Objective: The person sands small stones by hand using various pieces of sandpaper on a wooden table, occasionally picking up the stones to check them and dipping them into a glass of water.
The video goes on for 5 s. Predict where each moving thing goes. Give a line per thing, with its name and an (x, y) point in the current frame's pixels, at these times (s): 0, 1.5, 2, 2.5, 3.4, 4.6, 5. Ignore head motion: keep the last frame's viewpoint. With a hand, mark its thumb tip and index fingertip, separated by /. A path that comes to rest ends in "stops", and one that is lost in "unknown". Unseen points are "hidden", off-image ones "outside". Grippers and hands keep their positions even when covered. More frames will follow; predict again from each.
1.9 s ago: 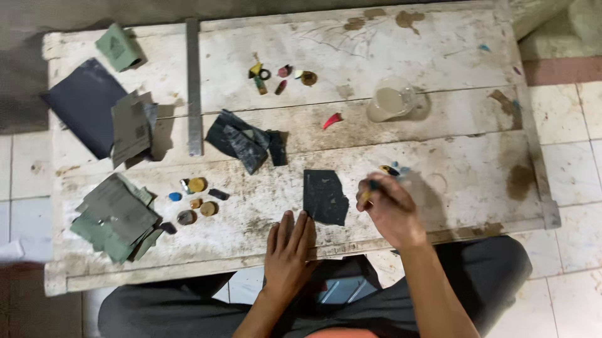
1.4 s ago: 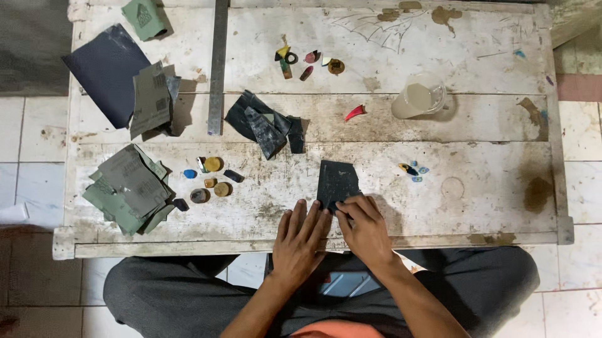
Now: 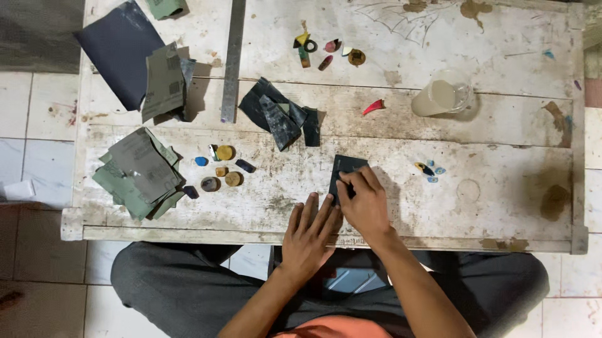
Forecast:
right hand: (339, 182)/(341, 178) (343, 206)/(343, 200) (344, 203)/(344, 199) (341, 198)/(343, 196) (339, 189)/(343, 187) (342, 201)/(344, 198) (341, 180)/(345, 179)

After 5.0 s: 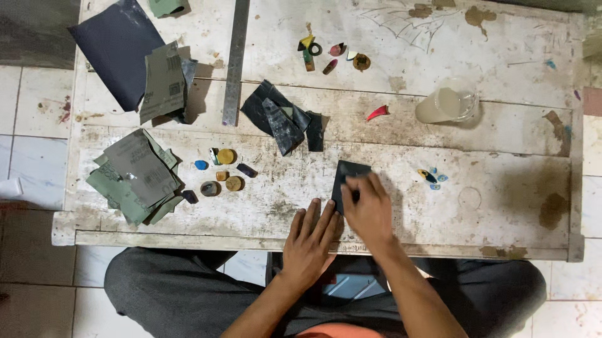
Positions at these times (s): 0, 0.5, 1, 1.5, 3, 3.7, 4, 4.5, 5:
small blue and amber stone: hidden hidden hidden hidden hidden (346, 177) (344, 193) hidden hidden
right hand: (345, 186)/(349, 185) (344, 178)/(349, 179) (344, 177)/(348, 174) (345, 179)/(346, 176) (342, 204)/(342, 197) (344, 182)/(348, 177) (346, 200)/(346, 195) (352, 199)/(356, 196) (353, 195)/(359, 192)

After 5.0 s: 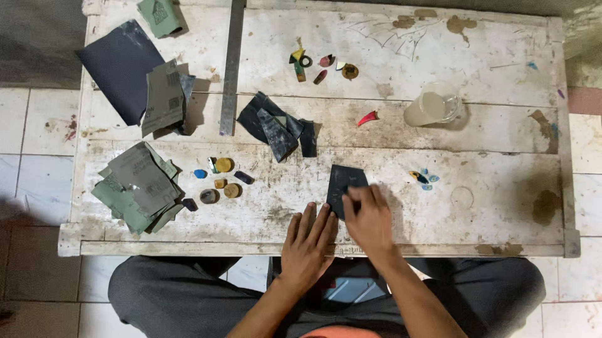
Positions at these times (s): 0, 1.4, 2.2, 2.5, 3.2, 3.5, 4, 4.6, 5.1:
small black sandpaper piece: (347, 189) (338, 199) (321, 197) stops
left hand: (330, 250)/(334, 214) (322, 184)/(315, 188) (355, 248)/(337, 202) (358, 253)/(339, 202) (343, 259)/(340, 204) (341, 259)/(341, 205) (341, 261)/(341, 203) (342, 261)/(341, 205) (342, 261)/(343, 208)
right hand: (346, 197)/(351, 194) (407, 228)/(408, 216) (346, 193)/(346, 196) (343, 193)/(345, 197) (348, 207)/(350, 210) (341, 189)/(344, 195) (347, 189)/(349, 193) (349, 209)/(350, 212) (350, 210)/(350, 210)

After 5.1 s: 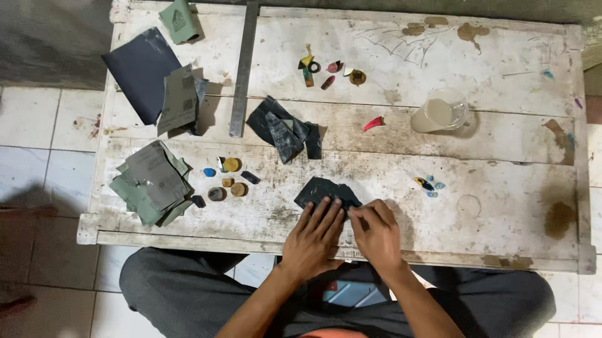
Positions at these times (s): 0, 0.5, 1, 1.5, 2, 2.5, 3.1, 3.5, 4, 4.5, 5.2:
right hand: (351, 213)/(352, 213) (350, 208)/(352, 215) (351, 212)/(352, 214) (350, 207)/(350, 211) (350, 202)/(351, 205) (349, 196)/(351, 200) (348, 196)/(350, 200) (347, 196)/(348, 200) (348, 195)/(349, 197) (348, 195)/(349, 197) (354, 211)/(354, 212)

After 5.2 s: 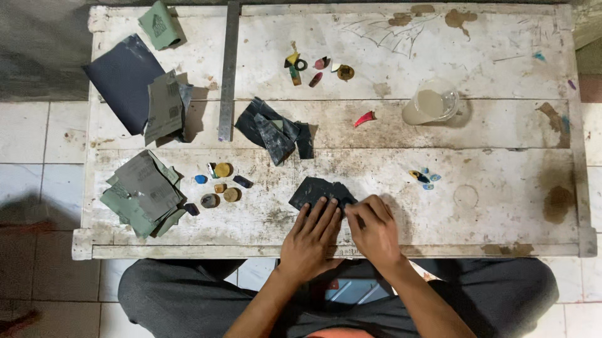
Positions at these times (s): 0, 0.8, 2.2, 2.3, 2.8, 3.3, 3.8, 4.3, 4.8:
small blue and amber stone: hidden hidden hidden hidden hidden (341, 210) (347, 213) (354, 217) hidden
right hand: (347, 210)/(348, 211) (343, 196)/(346, 202) (347, 215)/(348, 217) (342, 205)/(342, 206) (345, 211)/(346, 213) (345, 214)/(345, 218) (349, 218)/(349, 212) (364, 215)/(348, 206) (348, 217)/(350, 208)

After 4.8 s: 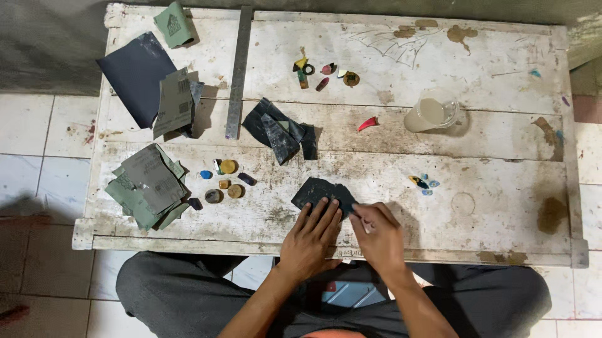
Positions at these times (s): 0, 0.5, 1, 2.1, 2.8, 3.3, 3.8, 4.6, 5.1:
left hand: (338, 262)/(341, 211) (345, 260)/(341, 210) (347, 261)/(341, 210) (333, 239)/(337, 214) (335, 237)/(336, 213) (335, 238)/(337, 214) (323, 259)/(329, 222) (324, 246)/(328, 221) (323, 247)/(328, 223)
right hand: (352, 217)/(354, 208) (346, 200)/(346, 198) (344, 199)/(347, 195) (347, 208)/(350, 206) (347, 197)/(350, 197) (346, 199)/(349, 200) (341, 217)/(345, 216) (344, 198)/(348, 199) (343, 192)/(348, 193)

